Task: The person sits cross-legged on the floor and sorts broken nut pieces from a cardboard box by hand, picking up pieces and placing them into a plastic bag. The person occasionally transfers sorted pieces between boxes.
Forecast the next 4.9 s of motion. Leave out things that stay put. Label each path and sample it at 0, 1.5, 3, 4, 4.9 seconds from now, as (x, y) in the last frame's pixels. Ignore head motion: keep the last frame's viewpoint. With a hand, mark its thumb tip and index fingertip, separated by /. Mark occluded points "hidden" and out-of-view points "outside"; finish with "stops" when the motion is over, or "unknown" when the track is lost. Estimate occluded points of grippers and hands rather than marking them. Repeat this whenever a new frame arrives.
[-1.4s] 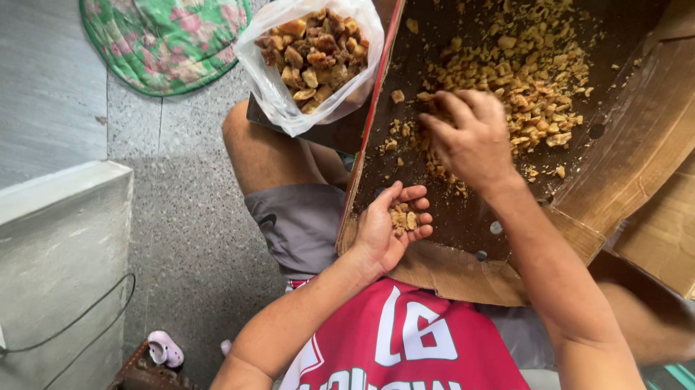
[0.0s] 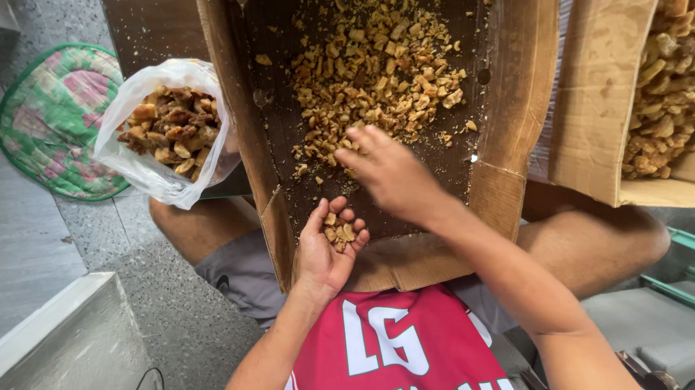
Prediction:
handful of golden nut pieces: (339, 232) (363, 228) hidden hidden hidden
left hand: (322, 204)/(340, 205) (348, 196)/(373, 197) outside (643, 194)/(638, 180) (671, 203)/outside
right hand: (365, 167)/(348, 145) (477, 174)/(455, 176) (479, 210)/(483, 202) (462, 219)/(468, 201) (461, 195)/(463, 163)

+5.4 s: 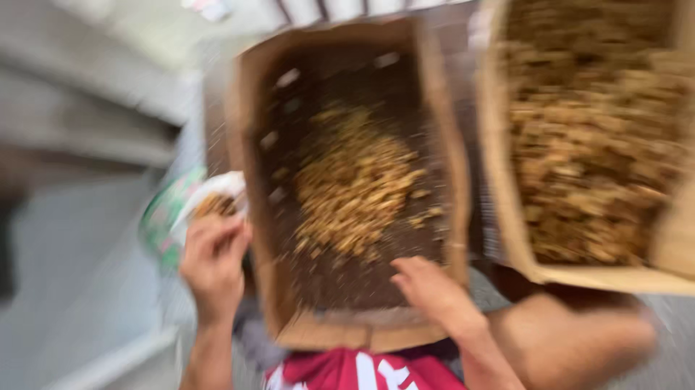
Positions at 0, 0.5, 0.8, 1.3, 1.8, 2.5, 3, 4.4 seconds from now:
left hand: (242, 227)/(235, 221) (167, 246)/(152, 239) (198, 251)/(198, 243) (346, 266)/(357, 258) (318, 250)/(328, 242) (335, 271)/(330, 249) (324, 258)/(337, 247) (321, 260)/(326, 248)
right hand: (392, 278)/(393, 263) (378, 283)/(379, 266) (376, 274)/(379, 260) (354, 225)/(347, 216) (338, 190)/(342, 184) (348, 225)/(355, 217) (353, 258)/(359, 250) (368, 250)/(352, 229)

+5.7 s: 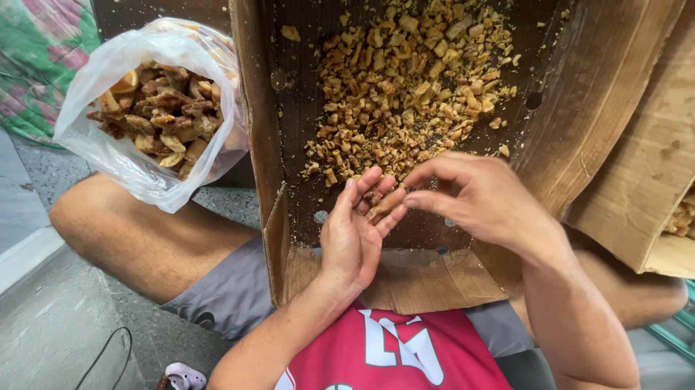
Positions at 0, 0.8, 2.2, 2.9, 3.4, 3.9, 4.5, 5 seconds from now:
small handful of brown nut pieces: (383, 204) (366, 216) (467, 213) hidden hidden hidden hidden hidden
small round golden nut piece: hidden hidden hidden hidden hidden (453, 220) (422, 255) (403, 255)
left hand: (347, 184)/(376, 177) (341, 184)/(375, 182) (468, 170)/(495, 161) (418, 191)/(421, 176) (382, 232)/(384, 217) (386, 245)/(395, 235) (415, 270)/(422, 244) (398, 266)/(409, 234)
right hand: (423, 165)/(423, 153) (392, 126)/(398, 114) (435, 244)/(435, 229) (447, 248)/(451, 236) (436, 167)/(445, 157) (467, 214)/(453, 215) (447, 246)/(432, 248) (445, 258)/(428, 244)

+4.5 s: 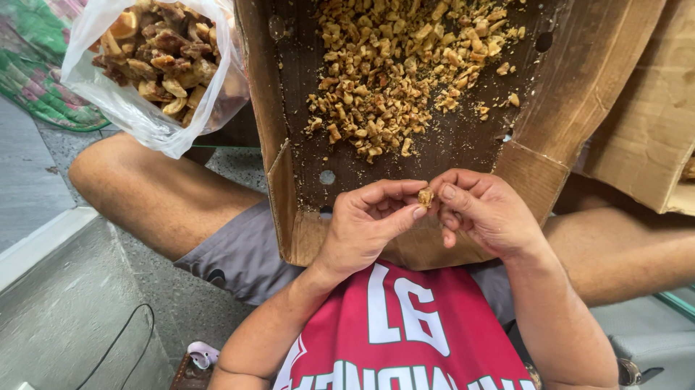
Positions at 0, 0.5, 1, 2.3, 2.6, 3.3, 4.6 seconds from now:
small round golden nut piece: (425, 197) (404, 197) (363, 192) (365, 193) (351, 182) hidden hidden
left hand: (417, 211)/(424, 184) (400, 207)/(410, 176) (364, 196)/(372, 179) (353, 203)/(366, 170) (342, 183)/(352, 161) (325, 163)/(323, 140) (343, 168)/(339, 140)
right hand: (450, 188)/(435, 193) (448, 201)/(431, 189) (464, 188)/(448, 175) (442, 192)/(433, 173) (437, 187)/(431, 167) (419, 117)/(424, 99) (479, 98)/(471, 74)

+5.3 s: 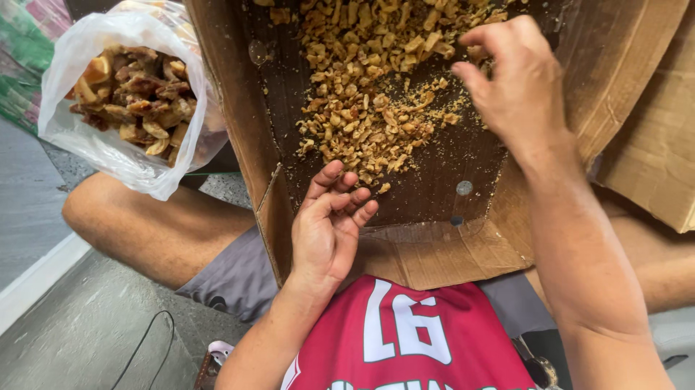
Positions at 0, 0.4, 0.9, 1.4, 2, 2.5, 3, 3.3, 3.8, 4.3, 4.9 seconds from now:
curved golden nut piece: hidden hidden hidden (432, 161) (459, 222) (371, 206) (363, 217) (361, 213) (365, 214) (370, 214) (368, 234)
left hand: (345, 197)/(340, 167) (366, 191)/(364, 162) (347, 195)/(343, 166) (352, 196)/(348, 168) (356, 195)/(358, 166) (359, 186)/(368, 162) (356, 197)/(361, 172) (354, 195)/(359, 171) (354, 190)/(368, 172) (356, 190)/(374, 172) (313, 184)/(376, 165)
right hand: (458, 72)/(471, 51) (464, 108)/(458, 107) (407, 149)/(413, 133) (432, 170)/(425, 171) (457, 224)/(445, 223) (440, 143)/(441, 116) (434, 68)/(420, 56) (442, 34)/(449, 22) (418, 185)/(411, 181) (434, 90)/(450, 85) (371, 231)/(350, 206)

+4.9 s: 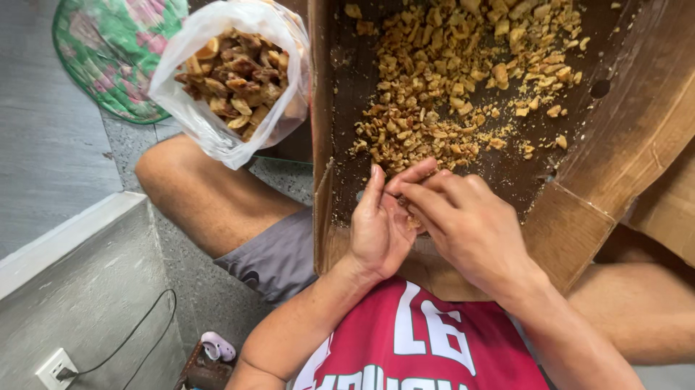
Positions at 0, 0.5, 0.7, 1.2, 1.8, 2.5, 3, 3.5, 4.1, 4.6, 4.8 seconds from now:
curved golden nut piece: (414, 222) (400, 212) (396, 212) (386, 214) (394, 204) (403, 195) (404, 194) (406, 197) stops
small brown nut piece: (366, 28) (366, 28) (366, 28) (366, 28) (366, 28) (366, 28) (423, 79) (478, 128) hidden hidden hidden
left hand: (373, 168)/(431, 161) (348, 167)/(415, 157) (342, 167)/(407, 153) (333, 168)/(389, 158) (406, 186)/(418, 167) (399, 181)/(404, 162) (399, 181)/(405, 161) (401, 183)/(407, 166) (402, 187)/(407, 168) (403, 184)/(409, 165) (406, 184)/(412, 164)
right hand: (421, 216)/(408, 190) (401, 211)/(391, 193) (393, 215)/(377, 195) (289, 184)/(273, 160) (492, 163)/(495, 144) (438, 128)/(428, 82) (388, 22)/(383, 1) (498, 125)/(479, 114) (461, 110)/(459, 73) (452, 169)/(445, 130) (480, 181)/(467, 150)

